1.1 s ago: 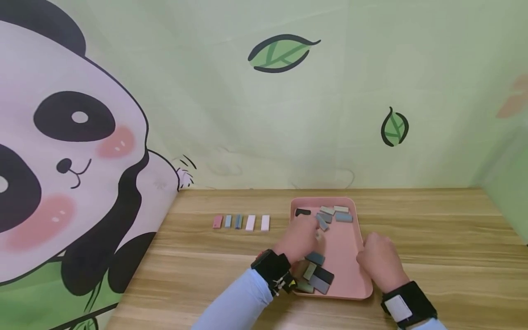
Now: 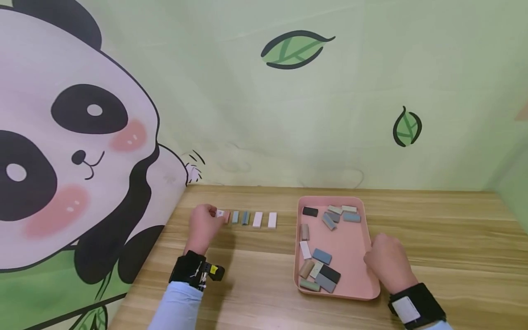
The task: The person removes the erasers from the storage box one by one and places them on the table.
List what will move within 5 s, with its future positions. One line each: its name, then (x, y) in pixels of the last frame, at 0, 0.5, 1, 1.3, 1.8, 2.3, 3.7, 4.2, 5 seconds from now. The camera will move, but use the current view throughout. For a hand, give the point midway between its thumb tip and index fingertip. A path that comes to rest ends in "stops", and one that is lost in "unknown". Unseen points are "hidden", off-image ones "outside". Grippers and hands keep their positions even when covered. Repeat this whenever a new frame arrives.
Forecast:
white eraser with small mark: (220, 214) (219, 229) (220, 231) (219, 232) (218, 235) stops
left hand: (223, 210) (220, 227) (220, 231) (221, 228) (253, 202) (307, 222) (322, 250) stops

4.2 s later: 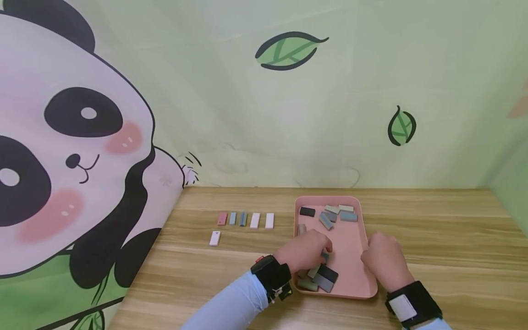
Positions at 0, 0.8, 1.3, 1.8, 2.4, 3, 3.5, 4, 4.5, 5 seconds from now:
blue eraser: (325, 257) (327, 257) (326, 253) (303, 221) (231, 216) (230, 229) (233, 233) (232, 232) (231, 235) (230, 237)
left hand: (319, 250) (318, 251) (318, 251) (301, 218) (234, 211) (231, 230) (231, 225) (232, 222) (244, 215) (293, 214)

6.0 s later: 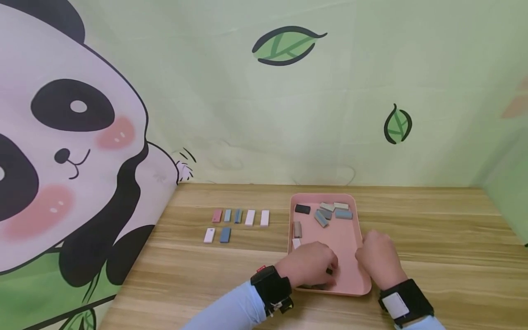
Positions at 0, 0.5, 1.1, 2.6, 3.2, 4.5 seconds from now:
black eraser: (329, 270) (326, 262) (322, 263) (237, 223) (241, 229) hidden
left hand: (326, 268) (321, 260) (315, 259) (238, 220) (239, 228) (260, 206)

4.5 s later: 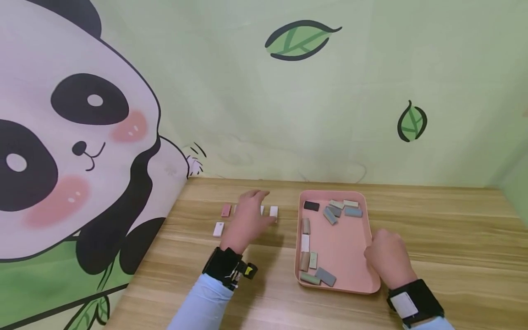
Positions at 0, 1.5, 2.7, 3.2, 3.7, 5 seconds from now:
wide gray eraser: (326, 277) (332, 279) (333, 265) (315, 226) (276, 193) (266, 225)
left hand: (269, 202) (326, 266) (324, 261) (313, 225) (276, 191) (261, 226)

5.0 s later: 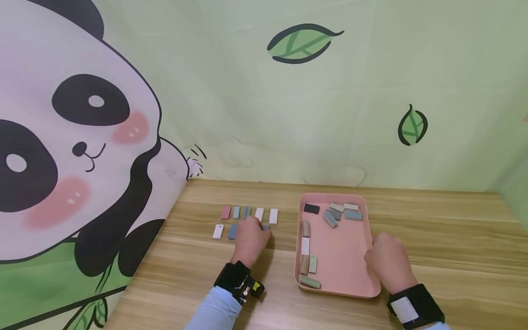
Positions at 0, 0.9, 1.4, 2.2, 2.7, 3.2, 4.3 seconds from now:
narrow gray-green eraser: (330, 219) (330, 219) (330, 219) hidden hidden (330, 221) (278, 205)
left hand: (261, 228) (268, 207) (305, 195) (333, 217) (326, 219) (324, 216) (276, 203)

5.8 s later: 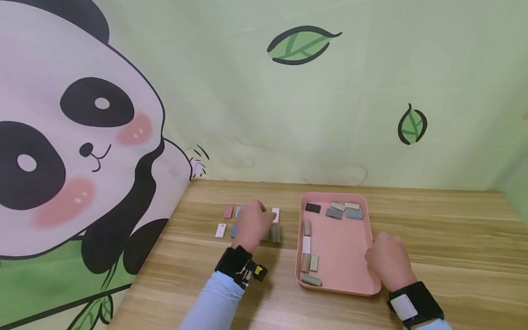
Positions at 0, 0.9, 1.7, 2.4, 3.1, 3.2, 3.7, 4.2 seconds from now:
light blue-gray eraser: (354, 214) (354, 214) (354, 214) hidden hidden hidden (340, 228) (386, 195)
left hand: (267, 212) (294, 214) (296, 226) stops
right hand: (361, 246) (353, 212) unknown

